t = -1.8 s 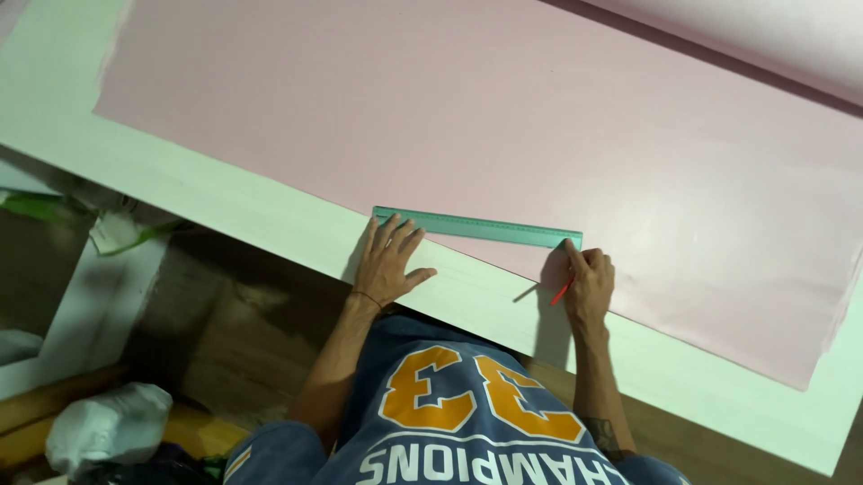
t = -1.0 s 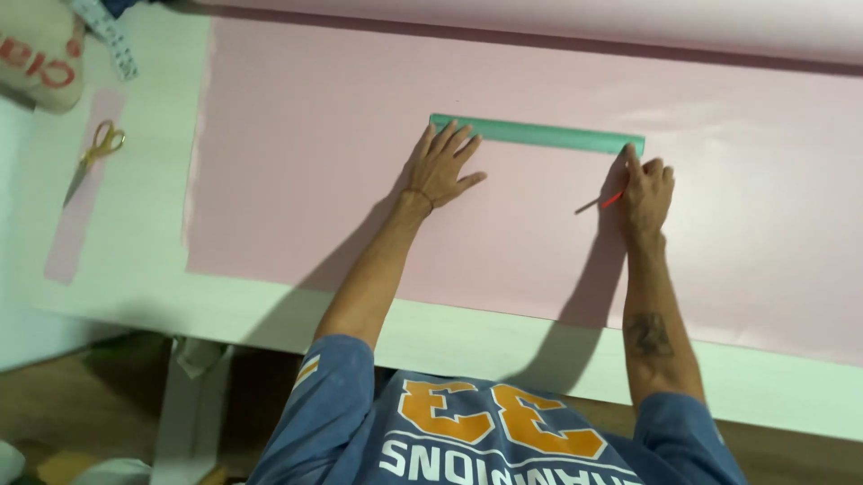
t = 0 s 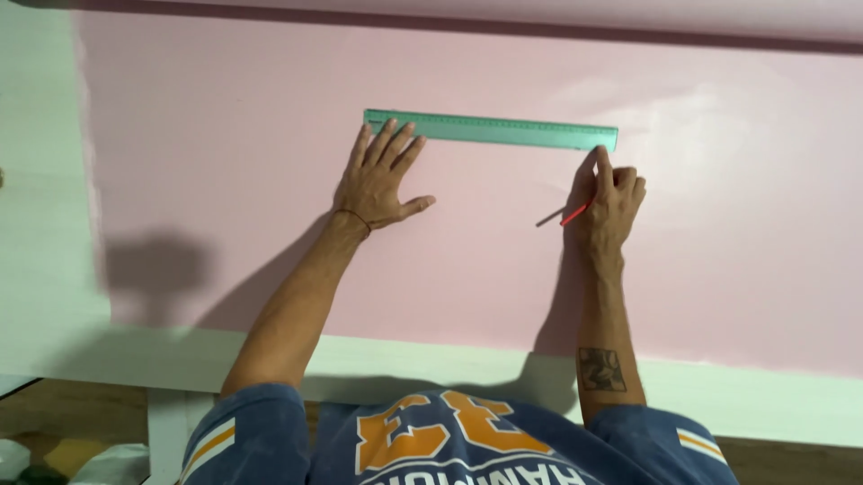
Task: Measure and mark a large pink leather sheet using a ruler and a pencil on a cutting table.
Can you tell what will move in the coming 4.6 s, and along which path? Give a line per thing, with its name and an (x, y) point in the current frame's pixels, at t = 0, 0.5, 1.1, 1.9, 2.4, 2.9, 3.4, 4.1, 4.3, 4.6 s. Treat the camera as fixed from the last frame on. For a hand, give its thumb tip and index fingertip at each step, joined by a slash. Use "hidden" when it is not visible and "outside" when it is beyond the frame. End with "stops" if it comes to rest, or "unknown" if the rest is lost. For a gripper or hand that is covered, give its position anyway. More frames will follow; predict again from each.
green plastic ruler: (491, 129) (491, 135) (488, 130) (499, 136) (497, 133) (489, 138) (474, 175) (450, 172) (443, 157) (440, 146)
red pencil: (587, 207) (582, 214) (583, 205) (460, 116) (430, 102) (708, 138) (685, 277) (568, 225) (557, 220) (554, 215)
left hand: (431, 202)/(422, 140) (431, 202)/(421, 142) (428, 200)/(419, 141) (434, 202)/(416, 151) (431, 200)/(411, 152) (429, 204)/(417, 144) (427, 230)/(411, 184) (409, 235)/(393, 185) (398, 219)/(385, 167) (394, 212)/(378, 156)
right hand: (589, 160)/(594, 146) (588, 169)/(594, 147) (583, 162)/(594, 141) (435, 117)/(442, 115) (411, 115)/(416, 105) (674, 128)/(690, 126) (687, 251)/(678, 227) (566, 200)/(556, 183) (560, 196)/(551, 174) (550, 184)/(550, 163)

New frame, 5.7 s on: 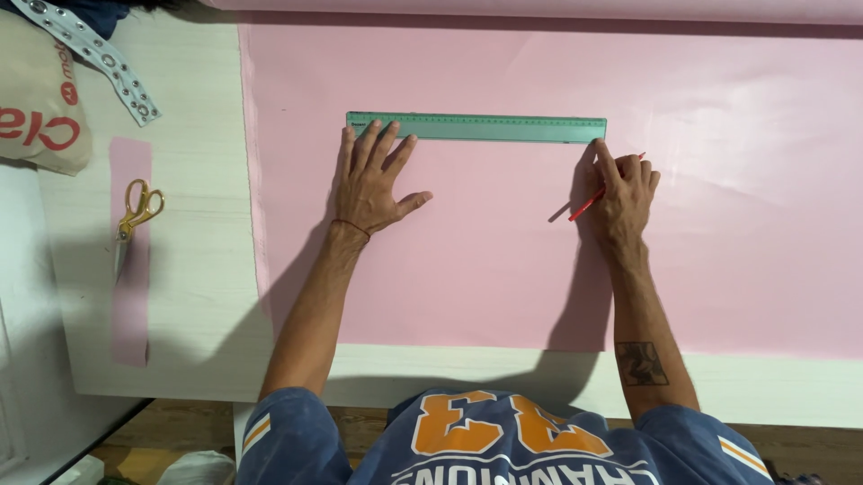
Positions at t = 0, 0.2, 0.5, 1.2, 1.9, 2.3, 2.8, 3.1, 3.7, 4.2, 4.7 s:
green plastic ruler: (476, 128) (476, 126) (478, 128) (468, 127) (472, 148) (459, 141) (460, 141) (459, 139) (459, 135) (463, 129) (469, 129)
red pencil: (600, 195) (607, 193) (506, 120) (552, 104) (593, 199) (577, 195) (581, 193) (580, 194) (581, 190) (431, 101) (388, 99)
left hand: (433, 195)/(416, 138) (433, 195)/(414, 137) (433, 195)/(416, 138) (433, 197)/(410, 135) (432, 211)/(411, 157) (429, 201)/(398, 151) (431, 202)/(401, 150) (427, 199)/(400, 149) stops
right hand: (591, 163)/(593, 141) (607, 157)/(606, 139) (475, 122)/(488, 114) (525, 110)/(539, 104) (593, 172)/(579, 154) (573, 166)/(563, 143) (574, 163)/(565, 143) (573, 164)/(565, 142) (576, 161)/(564, 137) (402, 110)/(410, 101) (372, 110)/(374, 103)

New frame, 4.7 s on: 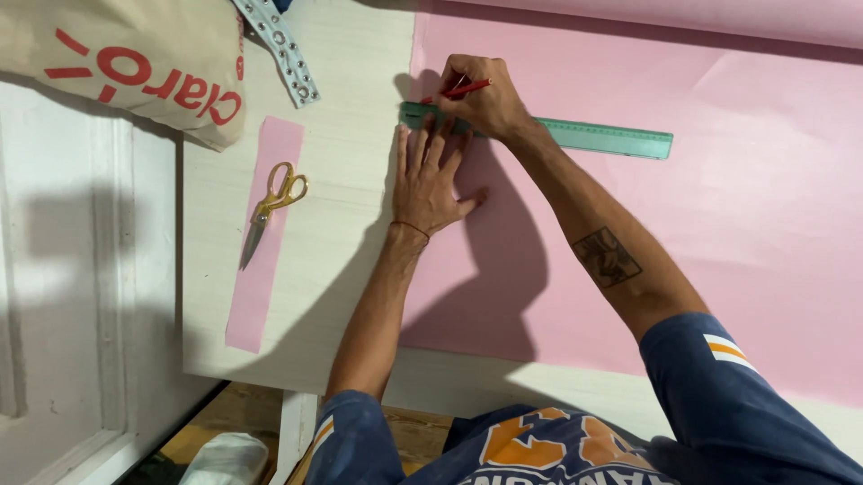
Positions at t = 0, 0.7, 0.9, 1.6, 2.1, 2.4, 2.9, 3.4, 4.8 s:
green plastic ruler: (537, 132) (534, 155) (554, 222) (622, 345) (627, 331) (607, 300) (629, 295) (649, 297) (706, 314)
red pencil: (458, 92) (789, 213) (798, 324) (738, 353) (705, 407) (702, 455) outside outside (822, 362)
left hand: (492, 191)/(460, 137) (489, 207)/(469, 153) (505, 269)/(489, 212) (556, 393)/(557, 346) (566, 392)/(562, 342) (561, 364)/(545, 318) (578, 360)/(562, 310) (587, 354)/(578, 305) (603, 372)/(603, 312)
right hand: (439, 101)/(443, 94) (748, 201)/(767, 195) (770, 303)/(784, 293) (697, 359)/(708, 347) (696, 429)/(689, 412) (693, 478)/(691, 459) outside outside (822, 370)/(840, 350)

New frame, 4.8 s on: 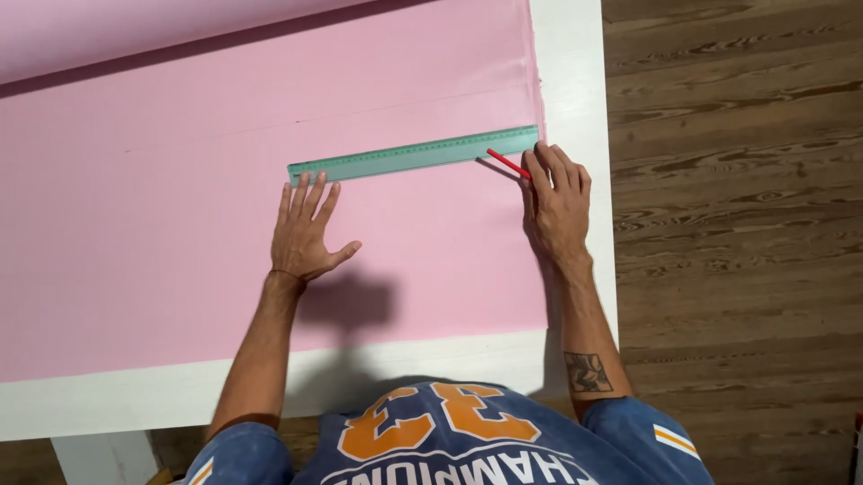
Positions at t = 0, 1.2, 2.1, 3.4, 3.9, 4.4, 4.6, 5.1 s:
green plastic ruler: (413, 156) (414, 150) (422, 146) (413, 138) (420, 143) (414, 147) stops
red pencil: (516, 168) (514, 164) (367, 133) (328, 130) (393, 168) (396, 183) stops
left hand: (363, 243)/(339, 185) (363, 238)/(334, 178) (373, 235)/(342, 174) (368, 225)/(339, 164) (374, 227)/(344, 171) (380, 218)/(346, 170) stops
right hand: (521, 176)/(523, 152) (520, 171)/(524, 145) (338, 147)/(337, 137) (304, 143)/(314, 135) (368, 135)/(363, 120) (362, 166)/(367, 141) stops

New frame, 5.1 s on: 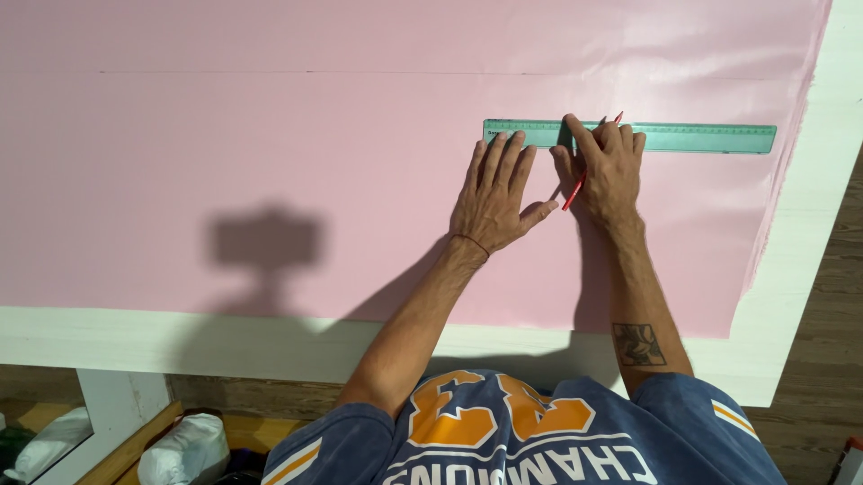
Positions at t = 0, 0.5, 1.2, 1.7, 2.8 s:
red pencil: (587, 171) (586, 172) (563, 104) (543, 109) (542, 107)
right hand: (553, 143)/(564, 116) (553, 141)/(564, 114) (524, 101)/(534, 89) (505, 116)/(526, 109) (502, 116)/(523, 108)

